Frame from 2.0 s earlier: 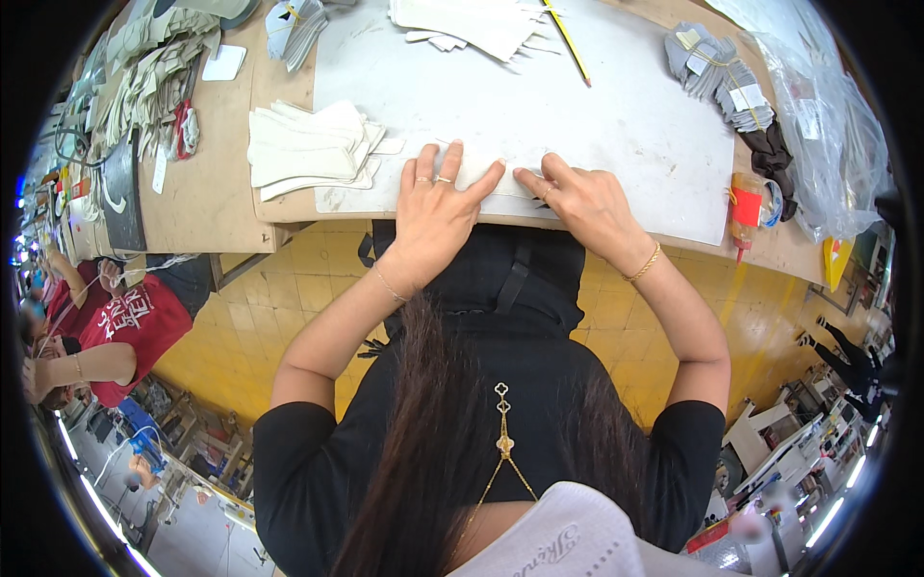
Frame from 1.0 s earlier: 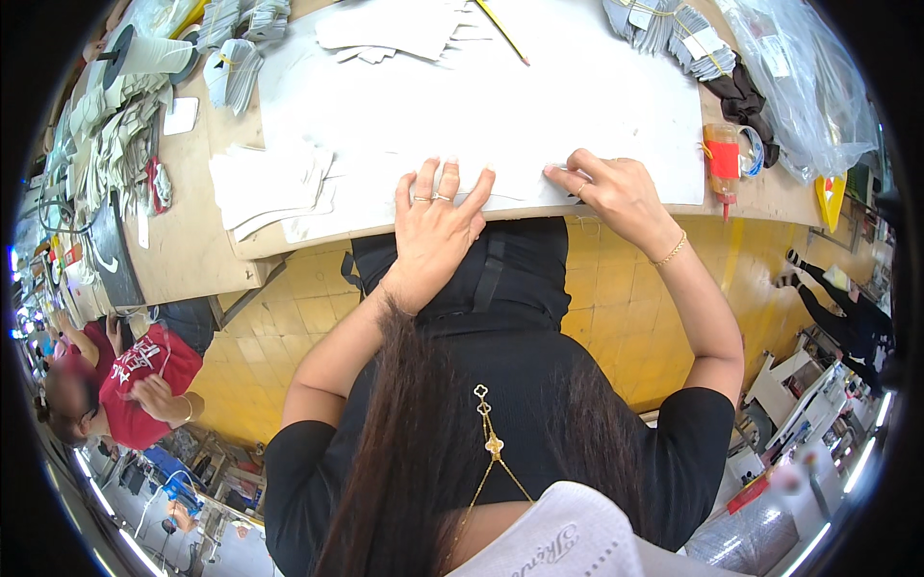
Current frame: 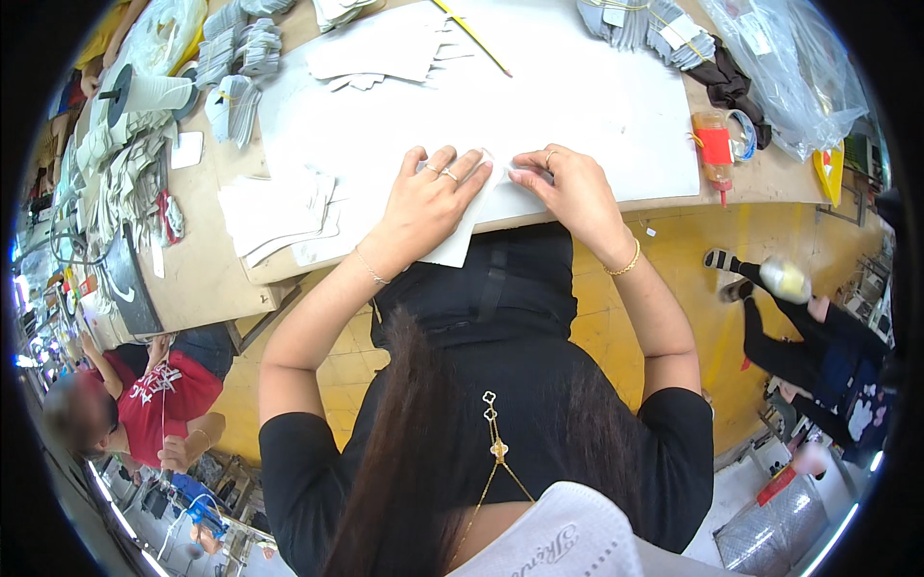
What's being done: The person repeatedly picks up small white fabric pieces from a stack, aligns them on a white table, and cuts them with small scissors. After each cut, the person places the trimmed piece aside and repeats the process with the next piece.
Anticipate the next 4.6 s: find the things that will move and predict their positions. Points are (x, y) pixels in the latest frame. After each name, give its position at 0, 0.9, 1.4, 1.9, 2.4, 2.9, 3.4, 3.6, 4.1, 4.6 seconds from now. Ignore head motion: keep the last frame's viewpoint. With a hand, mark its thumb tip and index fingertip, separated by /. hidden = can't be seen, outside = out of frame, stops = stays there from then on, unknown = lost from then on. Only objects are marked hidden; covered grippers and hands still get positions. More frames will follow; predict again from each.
white fabric piece: (462, 228) (464, 226) (458, 208) (472, 198) (472, 208) (440, 191) (447, 186) (451, 189) (446, 179) (451, 191)
small dark scissors: hidden hidden hidden (481, 175) (480, 194) (487, 204) (494, 213) (494, 211) (500, 211) (505, 213)
left hand: (461, 188)/(485, 163) (472, 186)/(485, 163) (449, 178)/(462, 148) (448, 187)/(443, 160) (448, 186)/(449, 155) (422, 176)/(426, 133) (429, 188)/(438, 156) (437, 195)/(445, 162) (443, 205)/(464, 176) (449, 199)/(464, 173)
right hand: (519, 175)/(521, 159) (528, 197)/(503, 167) (508, 170)/(479, 148) (483, 175)/(470, 154) (486, 188)/(467, 168) (457, 172)/(435, 155) (504, 212)/(473, 187) (509, 207)/(478, 184) (517, 199)/(480, 185) (529, 211)/(502, 194)

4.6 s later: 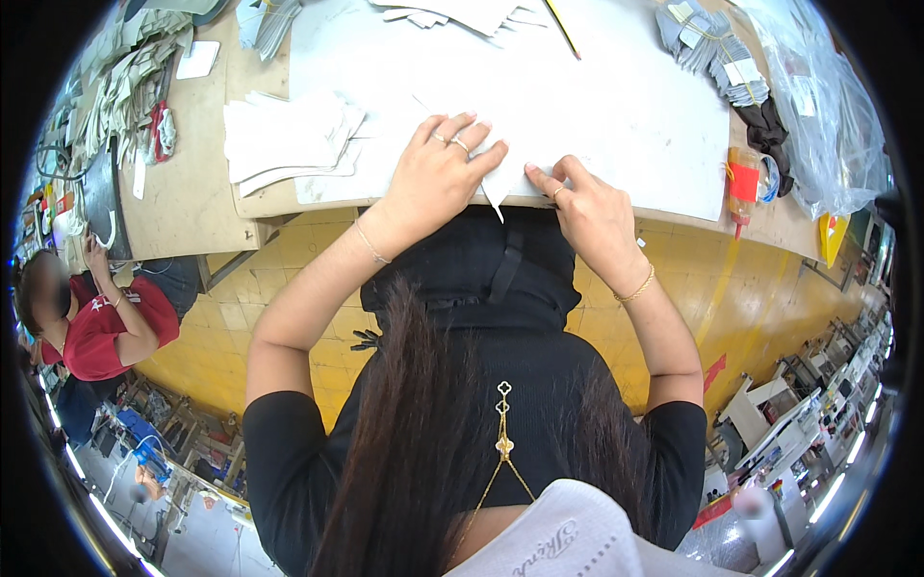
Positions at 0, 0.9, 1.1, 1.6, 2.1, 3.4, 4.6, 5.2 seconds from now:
white fabric piece: (484, 156) (480, 181) (482, 181) (428, 21) (439, 19) stops
white fabric piece: (283, 136) (283, 136) (283, 136) (283, 136) (277, 131) (480, 135) (477, 159) (495, 164)
small dark scissors: (535, 191) (545, 197) (551, 191) (660, 157) (673, 175) (594, 143) (533, 136) (561, 148)
thin white tape strip: hidden (521, 183) (526, 177) (593, 203) (595, 206) (566, 158) (490, 139) (517, 152)
left hand: (479, 163)/(502, 141) (486, 170)/(482, 169) (490, 166)/(486, 165) (386, 20)/outside (269, 169)/(262, 150) (476, 191)/(472, 153) (459, 175)/(461, 147) (470, 175)/(485, 140)
right hand: (558, 195)/(535, 171) (536, 202)/(547, 185) (544, 188)/(551, 177) (638, 150)/(650, 129) (653, 141)/(666, 115) (533, 105)/(525, 104) (501, 138)/(517, 150) (535, 149)/(557, 156)

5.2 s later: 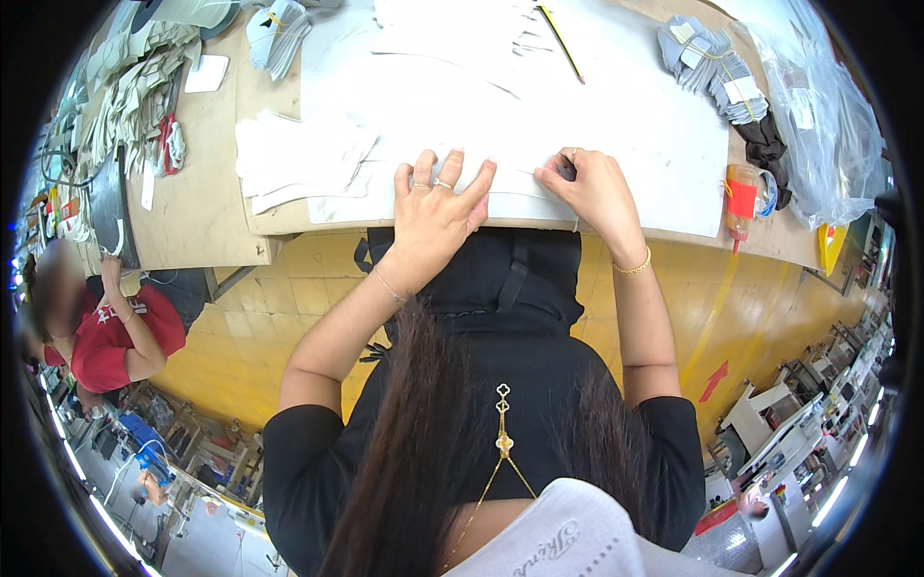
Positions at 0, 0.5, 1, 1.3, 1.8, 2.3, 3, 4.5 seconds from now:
white fabric piece: (501, 185) (519, 184) (537, 185) (543, 184) (531, 188) (530, 190) (509, 208) (522, 199)
small dark scissors: (564, 169) (555, 160) (608, 163) (603, 161) (584, 217) (567, 238) (560, 164) hidden
thin white tape strip: (523, 173) (575, 218) (597, 218) (596, 217) (566, 184) hidden hidden hidden
left hand: (477, 196)/(491, 162) (491, 207)/(515, 169) (510, 208)/(523, 171) (513, 210)/(534, 172) (517, 207)/(555, 169) (520, 202)/(555, 167) (499, 180)/(514, 151) (503, 173)/(513, 150)
right hand: (540, 171)/(560, 176) (537, 167)/(558, 171) (580, 173)/(604, 175) (577, 170)/(602, 174) (582, 210)/(583, 197) (571, 237)/(565, 198) (554, 152)/(539, 133) (537, 193)/(529, 160)

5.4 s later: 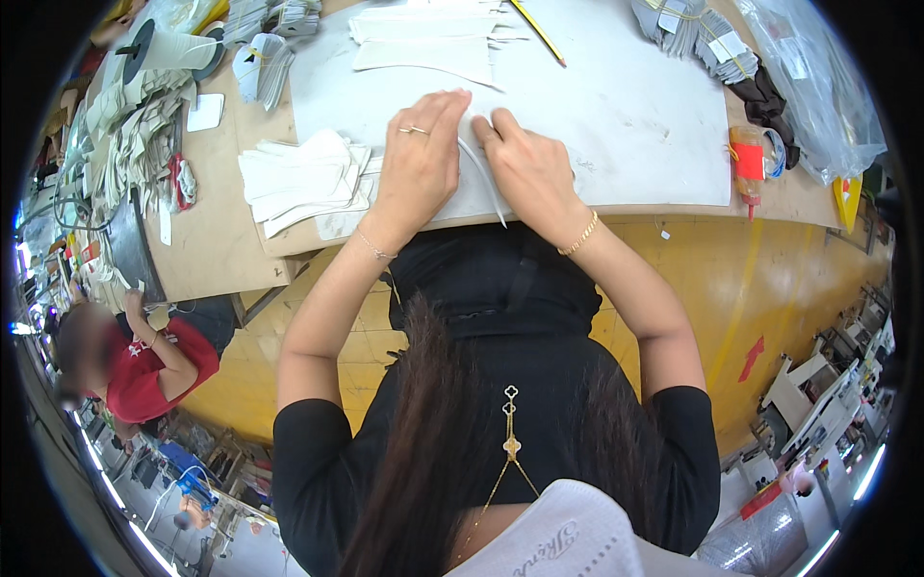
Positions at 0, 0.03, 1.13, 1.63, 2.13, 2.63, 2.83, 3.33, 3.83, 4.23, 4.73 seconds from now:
white fabric piece: (474, 166) (471, 166) (477, 154) (479, 149) (500, 161) (522, 161) (488, 119) (518, 147) (477, 193) (482, 201) (444, 43)
small dark scissors: hidden hidden hidden hidden hidden hidden hidden (583, 153) (562, 199) (552, 187) (617, 158)
thin white tape strip: hidden hidden hidden hidden (534, 182) hidden hidden hidden (527, 174) (513, 181) (582, 194)
left hand: (456, 131)/(463, 90) (455, 136)/(465, 94) (461, 160)/(488, 134) (463, 161)/(495, 140) (488, 182)/(507, 156) (510, 185)/(542, 170) (521, 186)/(542, 172) (503, 154)/(502, 132) (485, 181)/(477, 170) (491, 192)/(482, 180) (422, 31)/(406, 4)
right hand: (499, 147)/(490, 122) (491, 141)/(482, 117) (533, 185)/(514, 162) (538, 181)/(515, 160) (562, 218)/(545, 188) (571, 209)/(546, 176) (573, 203)/(548, 173) (564, 154)/(560, 132) (540, 201)/(549, 172) (538, 184)/(545, 165) (583, 145)/(588, 126)

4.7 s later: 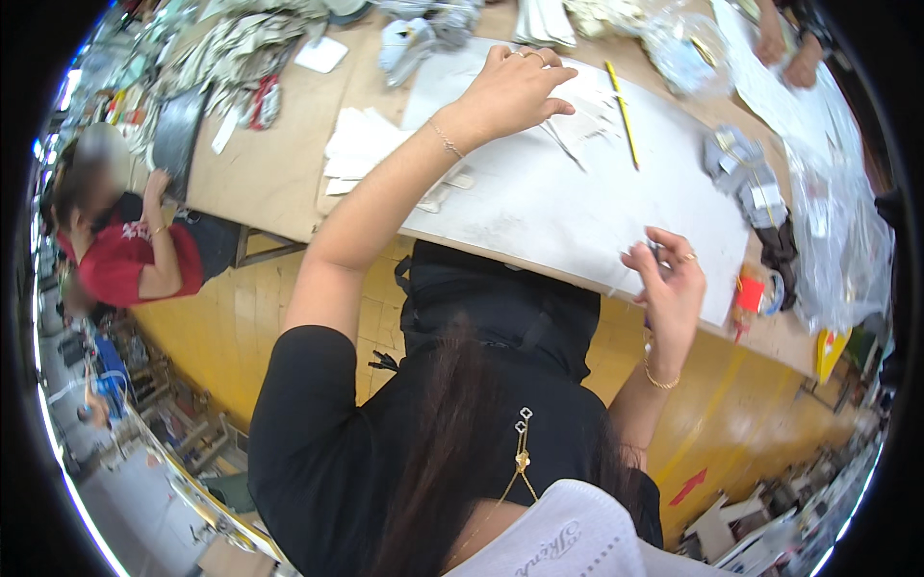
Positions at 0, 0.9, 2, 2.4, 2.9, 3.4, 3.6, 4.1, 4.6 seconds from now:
white fabric piece: (364, 147) (561, 236) (608, 273) (578, 314) hidden hidden hidden (552, 233) (570, 228)
small dark scissors: (658, 263) (689, 278) (685, 189) (755, 260) (681, 218) (633, 219) (634, 224) (629, 250) (676, 261)
thin white tape strip: (621, 281) hidden (631, 212) (683, 256) (621, 245) (600, 276) (605, 259) (605, 272) (649, 269)
left hand: (555, 100)/(553, 71) (531, 206)/(518, 159) (602, 294)/(588, 278) (538, 286)/(539, 268) (636, 231)/(634, 227) (605, 232)/(597, 242) (587, 241)/(590, 230) (579, 188)/(575, 190) (580, 243)/(575, 201)
right hand: (638, 244)/(644, 231) (677, 222)/(678, 198) (684, 141)/(670, 122) (778, 219)/(773, 202) (688, 154)/(668, 128) (598, 212)/(596, 204) (591, 214)/(592, 209) (592, 228)/(589, 231) (665, 245)/(667, 243)

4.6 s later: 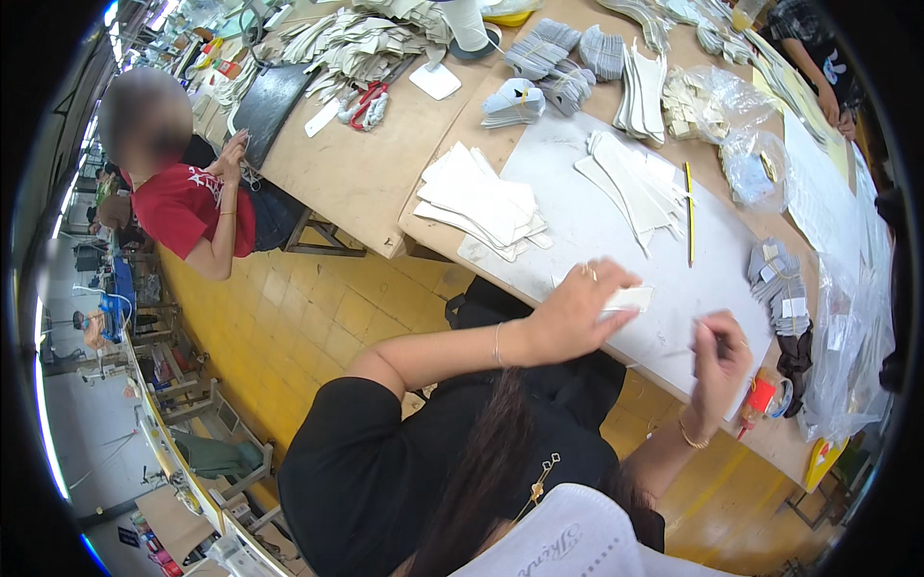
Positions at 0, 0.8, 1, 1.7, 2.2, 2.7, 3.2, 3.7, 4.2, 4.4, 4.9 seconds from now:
white fabric piece: (621, 301) (592, 300) (583, 310) (578, 301) (575, 296) (585, 304) (583, 298) (584, 299) (602, 326) stops
small dark scissors: (703, 349) (640, 306) hidden hidden hidden (630, 340) (632, 333) (630, 324) (660, 353) (659, 356) (655, 345)
thin white tape strip: (679, 352) (636, 353) (584, 285) (582, 271) (584, 268) (601, 303) (607, 311) (609, 310) (625, 335) (627, 338) (639, 335)
left hand: (626, 317)/(631, 279) (563, 307)/(578, 294) (562, 305)/(576, 289) (564, 303)/(578, 286) (562, 301)/(573, 284) (562, 298)/(586, 271) (566, 311)/(600, 299) (567, 319)/(604, 306) (581, 339)/(610, 315) (580, 342)/(614, 321) (598, 344)/(632, 332)
right hand: (697, 333)/(699, 332) (616, 296)/(613, 299) (587, 279)/(587, 288) (589, 270)/(586, 283) (590, 272)/(589, 287) (615, 325)/(616, 342) (617, 320)/(627, 336) (616, 320)/(627, 330) (640, 346)/(647, 359) (642, 349)/(650, 362) (647, 340)/(658, 345)

